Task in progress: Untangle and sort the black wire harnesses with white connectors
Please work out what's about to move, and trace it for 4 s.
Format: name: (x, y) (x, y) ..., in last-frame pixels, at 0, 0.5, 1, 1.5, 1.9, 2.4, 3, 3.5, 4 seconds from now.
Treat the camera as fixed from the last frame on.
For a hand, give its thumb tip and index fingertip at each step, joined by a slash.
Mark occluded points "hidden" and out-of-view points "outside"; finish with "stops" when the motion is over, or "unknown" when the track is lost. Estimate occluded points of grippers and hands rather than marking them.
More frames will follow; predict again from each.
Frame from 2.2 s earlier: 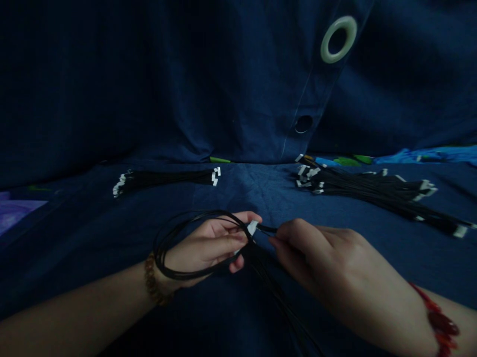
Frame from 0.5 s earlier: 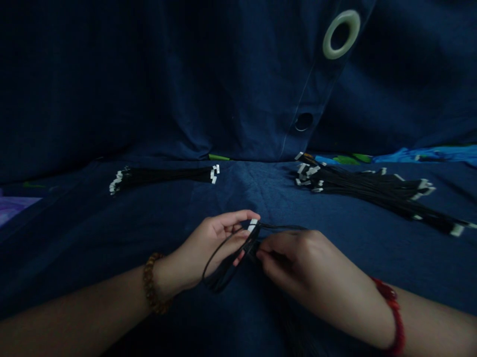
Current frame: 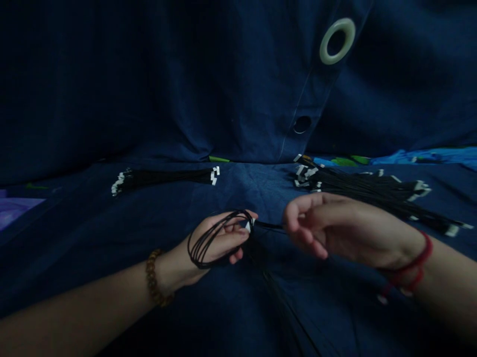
right hand: (298, 227)/(287, 228) (349, 169)/(323, 185) (294, 245)/(302, 254) (289, 243)/(297, 252) (288, 240)/(295, 248) unknown

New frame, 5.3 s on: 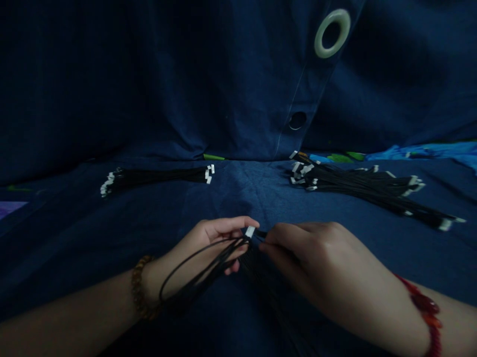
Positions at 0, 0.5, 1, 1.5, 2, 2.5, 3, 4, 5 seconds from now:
black wire harness with white connectors: (248, 237) (249, 234) (248, 233) (241, 225) (242, 227) (245, 229) (245, 227) (245, 230) (246, 231)
left hand: (254, 246)/(260, 226) (253, 245)/(260, 226) (250, 243)/(256, 222) (246, 234)/(249, 213) (246, 237)/(250, 213) (248, 238)/(253, 217) (249, 237)/(252, 217) (250, 239)/(255, 220) (253, 239)/(254, 219)
right hand: (273, 243)/(274, 252) (275, 245)/(280, 253) (276, 240)/(279, 246) (320, 316)/(343, 350) (266, 261)/(267, 286) (257, 261)/(250, 273) (279, 256)/(261, 256) (279, 245)/(281, 257) (273, 240)/(280, 255)

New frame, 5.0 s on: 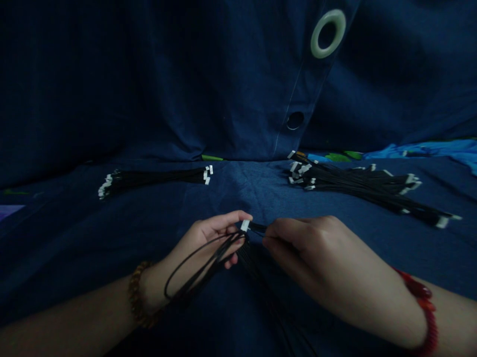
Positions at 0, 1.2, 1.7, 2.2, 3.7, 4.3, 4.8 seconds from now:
black wire harness with white connectors: (243, 231) (241, 225) (240, 223) (237, 222) (240, 231) (241, 226) (241, 227)
left hand: (250, 240)/(251, 219) (244, 234)/(247, 215) (244, 231)/(245, 213) (241, 231)/(243, 213) (244, 241)/(252, 218) (245, 236)/(249, 217) (246, 233)/(249, 215)
right hand: (269, 240)/(276, 255) (272, 263)/(276, 285) (266, 256)/(255, 258) (396, 108)/(395, 100) (275, 247)/(280, 259) (291, 247)/(294, 248) (256, 258)/(247, 272)

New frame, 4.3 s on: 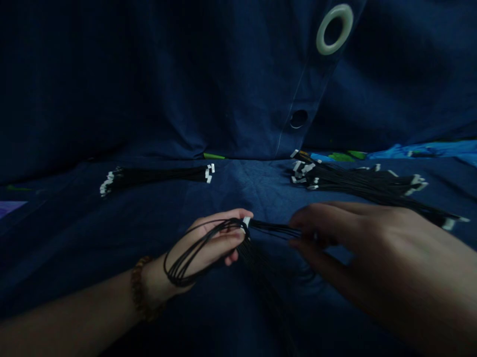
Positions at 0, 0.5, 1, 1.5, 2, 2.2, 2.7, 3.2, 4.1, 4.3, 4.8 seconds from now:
black wire harness with white connectors: (244, 226) (245, 227) (247, 228) (244, 225) (243, 229) (244, 229) (246, 239) (241, 221) stops
right hand: (297, 248)/(300, 249) (260, 259)/(251, 273) (280, 258)/(270, 267) unknown

